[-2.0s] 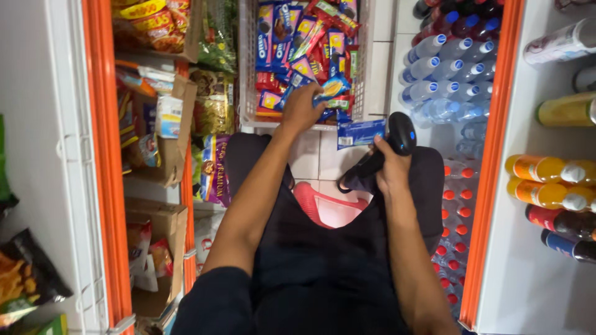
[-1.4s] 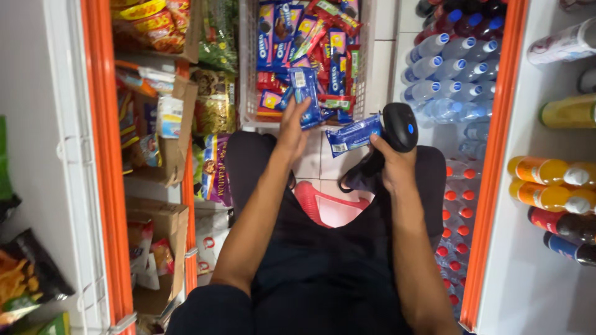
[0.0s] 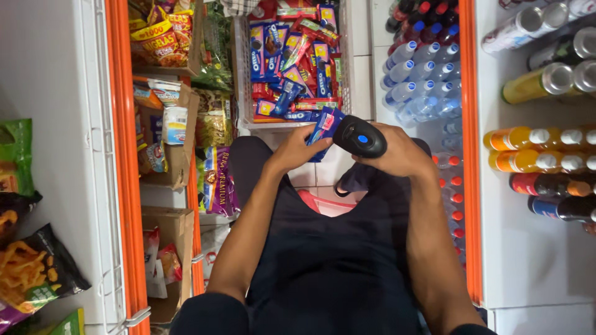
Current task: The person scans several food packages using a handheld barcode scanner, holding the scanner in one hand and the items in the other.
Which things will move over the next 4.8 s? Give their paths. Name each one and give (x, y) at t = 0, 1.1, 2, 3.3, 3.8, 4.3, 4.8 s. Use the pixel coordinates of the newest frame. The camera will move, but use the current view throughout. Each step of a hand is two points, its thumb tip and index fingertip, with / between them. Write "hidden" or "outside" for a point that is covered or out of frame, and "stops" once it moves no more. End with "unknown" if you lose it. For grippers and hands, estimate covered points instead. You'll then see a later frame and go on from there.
black handheld barcode scanner: (359, 138) (469, 138) outside outside outside outside outside
blue and yellow biscuit packet: (327, 125) (412, 147) outside hidden outside hidden hidden
blue and yellow biscuit packet: (316, 141) (396, 131) outside outside outside outside outside
left hand: (329, 141)/(326, 138) (391, 165)/(391, 134) outside outside outside outside outside
right hand: (356, 161)/(355, 138) (432, 149)/(457, 125) outside outside outside outside outside

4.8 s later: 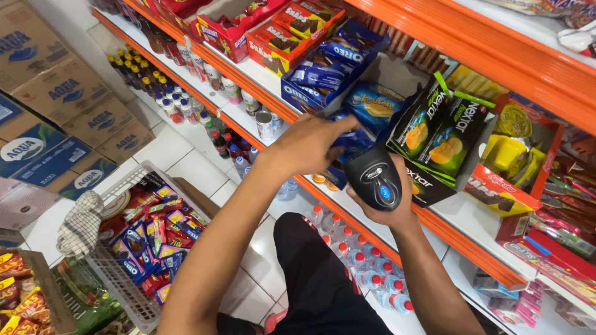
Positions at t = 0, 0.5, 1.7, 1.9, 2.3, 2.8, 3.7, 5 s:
black handheld barcode scanner: (374, 179) (388, 171) (375, 169) (365, 164) (309, 223) (211, 247) (220, 236) (219, 224)
blue and yellow biscuit packet: (352, 138) hidden (351, 122) (351, 122) (351, 122) hidden hidden hidden
blue and yellow biscuit packet: (176, 269) (176, 269) (176, 269) (176, 269) (176, 269) (176, 269) (190, 264) (176, 263)
dark blue Oreo packet: (200, 268) (200, 268) (200, 268) (200, 268) (200, 268) (200, 268) (200, 268) (195, 244)
left hand: (344, 150)/(355, 126) (346, 134)/(346, 128) (348, 149)/(347, 139) (338, 164)/(331, 139) (289, 183)/(277, 164) (203, 291)/(185, 285) (197, 273)/(184, 274) (181, 265)/(182, 259)
right hand: (347, 189)/(374, 157) (358, 179)/(383, 155) (347, 172)/(379, 149) (338, 167)/(372, 146) (294, 213)/(311, 196) (209, 263)/(210, 253) (216, 248)/(217, 245) (213, 240)/(212, 229)

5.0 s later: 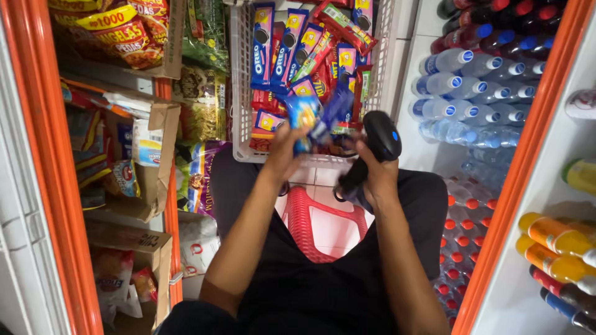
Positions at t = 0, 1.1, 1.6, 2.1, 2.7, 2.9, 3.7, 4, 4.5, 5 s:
black handheld barcode scanner: (382, 137) (424, 183) (342, 231) (340, 234) (329, 246) (357, 226) (369, 221) (374, 221) (423, 199) (384, 210)
blue and yellow biscuit packet: (302, 117) (288, 198) (264, 180) (263, 183) (263, 184) (271, 188) (306, 215) (332, 222) (361, 206) (318, 202)
dark blue Oreo packet: (332, 114) (346, 190) (303, 177) (304, 177) (311, 174) (314, 194) (332, 216) (313, 204) (325, 192) (319, 178)
left hand: (306, 127)/(308, 115) (304, 206)/(307, 190) (279, 186)/(284, 169) (279, 192)/(280, 171) (277, 191)/(281, 174) (285, 195)/(289, 181) (307, 213)/(327, 203) (329, 220)/(327, 205) (326, 220)/(326, 198) (316, 209)/(315, 193)
right hand: (358, 147)/(367, 128) (387, 184)/(405, 174) (326, 248)/(337, 243) (323, 257)/(334, 251) (313, 269)/(324, 256) (329, 239)/(334, 221) (338, 230)/(348, 216) (330, 237)/(345, 218) (384, 207)/(399, 189) (351, 217)/(357, 207)

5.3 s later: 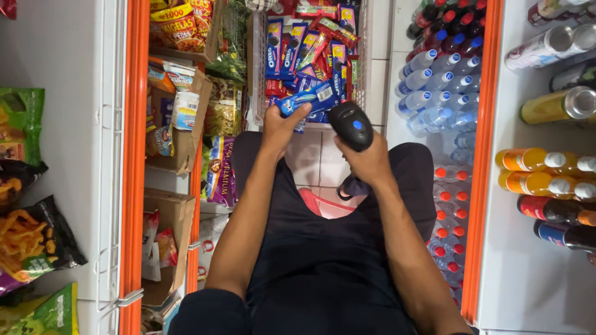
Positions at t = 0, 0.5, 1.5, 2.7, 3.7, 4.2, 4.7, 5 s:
black handheld barcode scanner: (350, 126) (342, 125) (504, 117) outside outside outside outside outside
blue and yellow biscuit packet: (308, 100) (304, 103) (431, 103) outside outside outside outside outside
dark blue Oreo packet: (304, 88) (303, 89) (414, 79) outside outside outside outside outside
left hand: (308, 106)/(305, 104) (303, 111)/(302, 110) (402, 111)/(401, 103) outside outside outside outside outside
right hand: (336, 140)/(344, 141) (329, 141)/(336, 133) (469, 119)/(477, 113) outside outside outside outside outside

